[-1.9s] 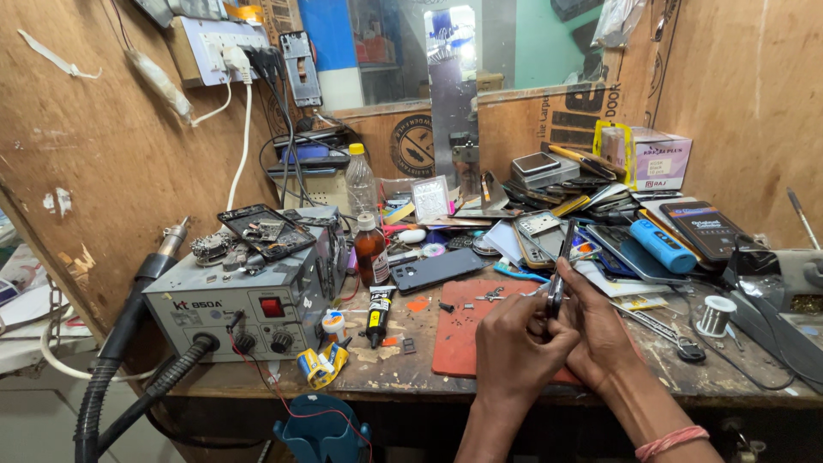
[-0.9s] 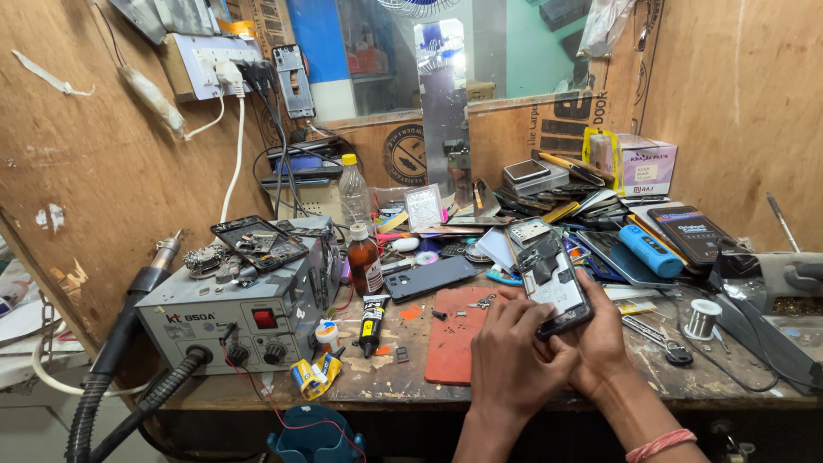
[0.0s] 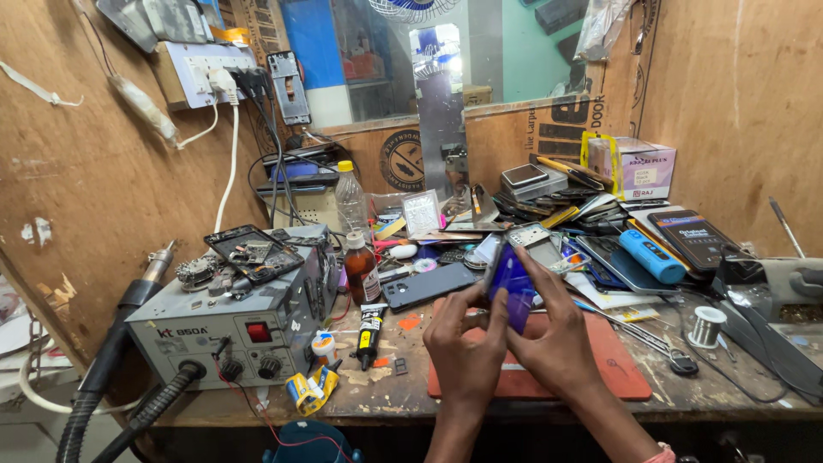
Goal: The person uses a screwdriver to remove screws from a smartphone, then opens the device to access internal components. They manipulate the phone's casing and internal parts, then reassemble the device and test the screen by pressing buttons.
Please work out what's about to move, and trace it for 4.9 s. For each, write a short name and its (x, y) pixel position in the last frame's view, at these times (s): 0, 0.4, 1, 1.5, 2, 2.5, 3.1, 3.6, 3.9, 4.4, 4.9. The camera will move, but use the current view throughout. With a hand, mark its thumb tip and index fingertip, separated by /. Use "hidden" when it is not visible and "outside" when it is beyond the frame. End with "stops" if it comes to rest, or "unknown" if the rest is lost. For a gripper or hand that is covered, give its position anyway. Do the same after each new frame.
smartphone with back cover removed: (511, 283) (529, 273) (524, 279) (535, 267) (551, 270) (570, 270) (582, 289) (582, 290) (572, 285) stops
left hand: (502, 296)/(490, 283) (504, 301)/(510, 264) (514, 299)/(516, 282) (533, 292)/(531, 270) (549, 300)/(545, 273) (560, 305)/(561, 277) (569, 324)/(564, 289) (561, 336)/(557, 280) (566, 322)/(558, 296) (564, 308)/(558, 304) (574, 317)/(560, 299)
right hand: (496, 322)/(522, 248) (512, 310)/(548, 238) (504, 315)/(540, 240) (548, 296)/(550, 246) (560, 285)/(557, 251) (580, 278)/(563, 254) (640, 288)/(592, 254) (643, 286)/(593, 256) (613, 277)/(583, 267) (603, 270)/(573, 271) (603, 271)/(574, 270)

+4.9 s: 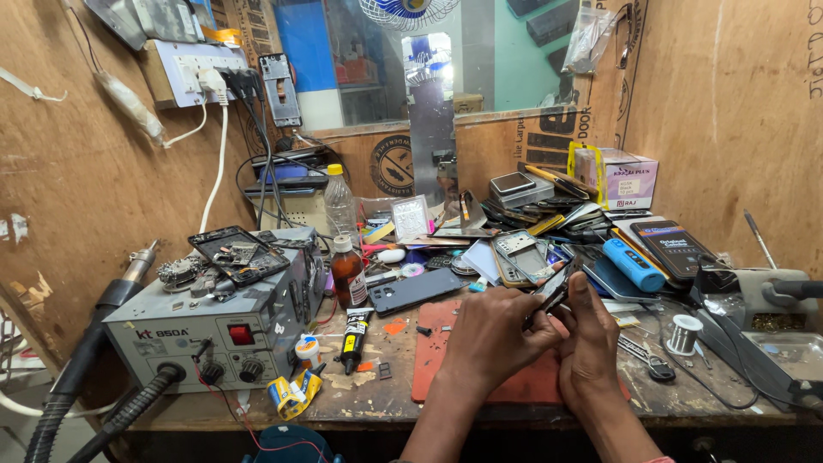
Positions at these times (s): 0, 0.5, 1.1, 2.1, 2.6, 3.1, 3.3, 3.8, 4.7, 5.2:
smartphone with back cover removed: (554, 288) (556, 290) (564, 290) (547, 299) (543, 307) (540, 311) (534, 313) (536, 313) (546, 315) (550, 322)
left hand: (554, 324)/(541, 306) (544, 332)/(541, 301) (541, 334)/(552, 290) (514, 340)/(499, 338) (496, 341)/(499, 314) (489, 357)/(498, 331) (491, 357)/(495, 337) (487, 358)/(498, 339) (519, 351)/(519, 322) (528, 373)/(536, 342)
right hand: (583, 279)/(555, 278) (587, 279)/(561, 282) (607, 275)/(566, 280) (610, 276)/(562, 282) (627, 280)/(569, 284) (610, 274)/(566, 284) (600, 272)/(575, 264) (596, 270)/(568, 266) (592, 266)/(542, 278) (575, 268)/(536, 292)

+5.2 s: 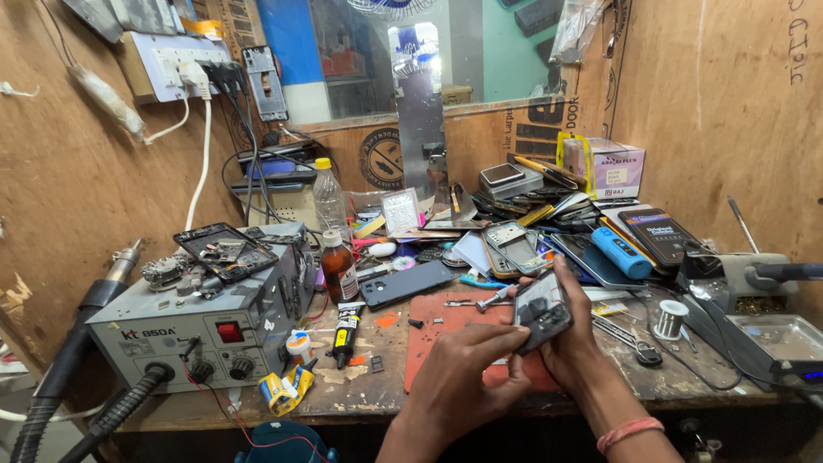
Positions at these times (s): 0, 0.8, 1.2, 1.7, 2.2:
smartphone with back cover removed: (541, 310) (539, 329) (489, 284) (474, 283) (476, 291)
left hand: (520, 362)/(527, 330) (508, 356)/(557, 295) (512, 321)/(472, 252) (466, 290)/(461, 265) (444, 289)/(439, 252)
right hand: (565, 256)/(527, 281) (545, 262)/(502, 290) (543, 266)/(510, 286) (482, 305)/(480, 262) (480, 312)/(482, 274)

